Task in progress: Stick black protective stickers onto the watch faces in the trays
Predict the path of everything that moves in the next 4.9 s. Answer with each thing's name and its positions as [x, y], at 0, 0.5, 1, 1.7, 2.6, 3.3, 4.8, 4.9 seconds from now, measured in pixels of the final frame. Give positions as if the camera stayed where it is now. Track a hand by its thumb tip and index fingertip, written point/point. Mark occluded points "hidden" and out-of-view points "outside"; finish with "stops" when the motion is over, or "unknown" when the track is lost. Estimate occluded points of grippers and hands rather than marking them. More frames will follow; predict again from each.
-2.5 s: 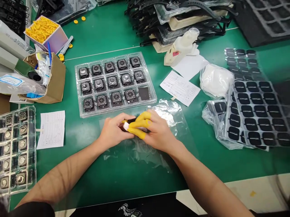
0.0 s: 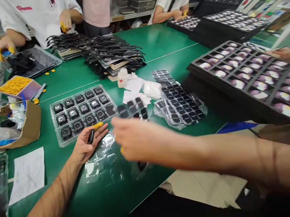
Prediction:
black smartwatch body: [91, 137] [100, 133] [105, 135] [106, 137] [103, 134] [102, 133] [109, 139] [110, 139]
clear sheet of black stickers: [135, 124] [112, 157] [112, 157] [111, 150] [110, 159] stops
black protective sticker: hidden [116, 130] [116, 130] [115, 125] [111, 130] [130, 132] [105, 137] [107, 138]
left hand: [96, 148]/[94, 129] [105, 140]/[102, 128] [110, 141]/[105, 129] [111, 140]/[105, 129] [108, 140]/[103, 129] [106, 140]/[102, 128] [112, 143]/[108, 132] [111, 143]/[108, 132]
right hand: [137, 112]/[138, 123] [114, 134]/[115, 126] [119, 123]/[119, 120] [116, 123]/[122, 118] [115, 127]/[119, 130] [128, 125]/[128, 130] [102, 136]/[109, 125] [103, 132]/[109, 126]

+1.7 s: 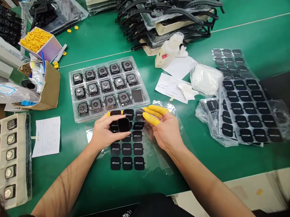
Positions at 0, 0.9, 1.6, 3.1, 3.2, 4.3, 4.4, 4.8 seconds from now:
black smartwatch body: [123, 125] [121, 121] [120, 119] [126, 128] [127, 128] [138, 95] stops
black smartwatch body: [124, 98] [124, 98] [124, 98] [124, 98] [124, 98] [125, 121] [127, 123] [124, 128]
clear sheet of black stickers: [127, 142] [123, 150] stops
black protective sticker: [140, 115] [134, 121] [168, 135] [124, 127] [125, 127] hidden hidden hidden
right hand: [143, 114]/[150, 108] [141, 119]/[143, 123] [169, 126]/[158, 128] [121, 124]/[130, 113] [123, 120]/[129, 113] [122, 125]/[131, 121] [121, 127]/[127, 118] [145, 118]/[147, 120]

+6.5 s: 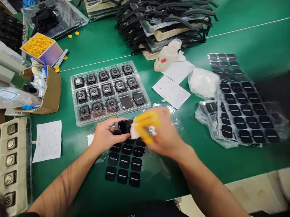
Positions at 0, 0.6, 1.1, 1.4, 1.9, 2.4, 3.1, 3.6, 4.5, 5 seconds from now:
black smartwatch body: [125, 127] [125, 130] [125, 129] [125, 128] [126, 130] [121, 125] [128, 131] [127, 131] [126, 103] [125, 101]
black smartwatch body: [111, 105] [111, 105] [111, 105] [111, 105] [111, 105] [111, 105] [111, 105] [111, 105] [111, 105] [120, 109]
small white wiping cloth: [135, 130] [127, 134] [134, 124] [152, 115] [153, 112] stops
black protective sticker: hidden hidden hidden hidden [134, 124] [134, 133] [127, 130] [127, 130] hidden hidden
right hand: [145, 121]/[144, 123] [129, 130]/[127, 131] [131, 124]/[131, 124] [146, 115]/[147, 112] [133, 125]/[139, 117] [147, 130]/[149, 134] [127, 129]/[132, 126] [127, 130]/[134, 123] [123, 99]/[123, 96] [115, 115]/[119, 110]

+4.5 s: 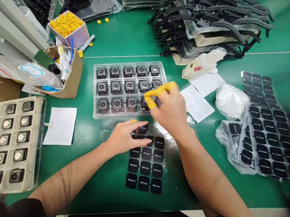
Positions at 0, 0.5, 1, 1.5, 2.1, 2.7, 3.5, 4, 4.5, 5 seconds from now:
black smartwatch body: [132, 103] [146, 108] [144, 130] [143, 129] [141, 131] [148, 134] [152, 144] [151, 145] [150, 147] [149, 146]
small white wiping cloth: [176, 119] [176, 119] [176, 119] [174, 117] [145, 128] [171, 118] stops
clear sheet of black stickers: [146, 159] [146, 159] [146, 159] [146, 159] [146, 159] [146, 159] [155, 159] [153, 159] [148, 158] [150, 155]
left hand: [148, 141]/[147, 123] [148, 138]/[148, 125] [146, 139]/[147, 124] [145, 137]/[145, 123] [145, 138]/[145, 125] [151, 141]/[150, 128] [153, 155]/[157, 137] [153, 158]/[156, 137] [151, 158]/[155, 139] [150, 157]/[153, 140]
right hand: [145, 98]/[145, 95] [139, 114]/[143, 109] [143, 130]/[146, 128] [175, 118]/[179, 115] [149, 128]/[147, 128] [158, 130]/[155, 124] [158, 131]/[154, 133] [160, 128]/[156, 128] [159, 126]/[155, 129] [159, 121]/[155, 124]

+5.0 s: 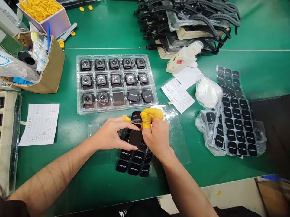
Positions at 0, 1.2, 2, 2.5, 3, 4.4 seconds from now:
black smartwatch body: [135, 138] [134, 131] [134, 131] [133, 129] [117, 98] [119, 96]
black smartwatch body: [103, 98] [103, 98] [103, 98] [103, 98] [103, 98] [130, 125]
clear sheet of black stickers: [137, 147] [138, 142] [138, 142] [138, 142] [133, 147] [138, 141]
black protective sticker: [137, 122] [136, 130] [134, 130] [134, 128] hidden hidden
left hand: [137, 149]/[139, 132] [136, 137]/[137, 123] [135, 136]/[137, 122] [136, 138]/[137, 122] [131, 129]/[138, 130] [134, 132]/[133, 119]
right hand: [145, 113]/[141, 117] [137, 128]/[140, 129] [135, 128]/[140, 129] [134, 122]/[139, 116] [112, 93]/[116, 91] [158, 119]/[158, 122]

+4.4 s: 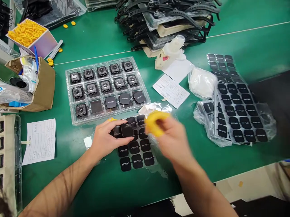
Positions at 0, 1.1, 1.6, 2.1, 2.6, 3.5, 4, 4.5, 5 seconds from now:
black smartwatch body: [127, 130] [129, 132] [129, 133] [131, 139] [129, 136] [129, 132] [131, 134] [131, 133] [138, 110]
small white wiping cloth: [150, 109] [128, 125] [156, 117] [159, 102] stops
clear sheet of black stickers: [135, 143] [135, 143] [135, 143] [135, 143] [140, 146] [141, 146] [141, 146] [141, 146] [136, 145]
black protective sticker: hidden hidden hidden [146, 124] [148, 126] [138, 134] [130, 134] [131, 133] hidden
left hand: [131, 137]/[127, 124] [131, 139]/[129, 128] [133, 139]/[129, 127] [137, 144]/[135, 133] [136, 142]/[132, 129] [133, 139]/[129, 126] [134, 141]/[130, 126] [134, 141]/[130, 127] [127, 132]/[132, 128]
right hand: [149, 121]/[150, 125] [131, 131]/[129, 131] [157, 118]/[159, 114] [144, 125]/[145, 114] [148, 119]/[145, 115] [141, 128]/[145, 126] [129, 132]/[134, 129] [126, 135]/[134, 118] [127, 107]/[133, 104]

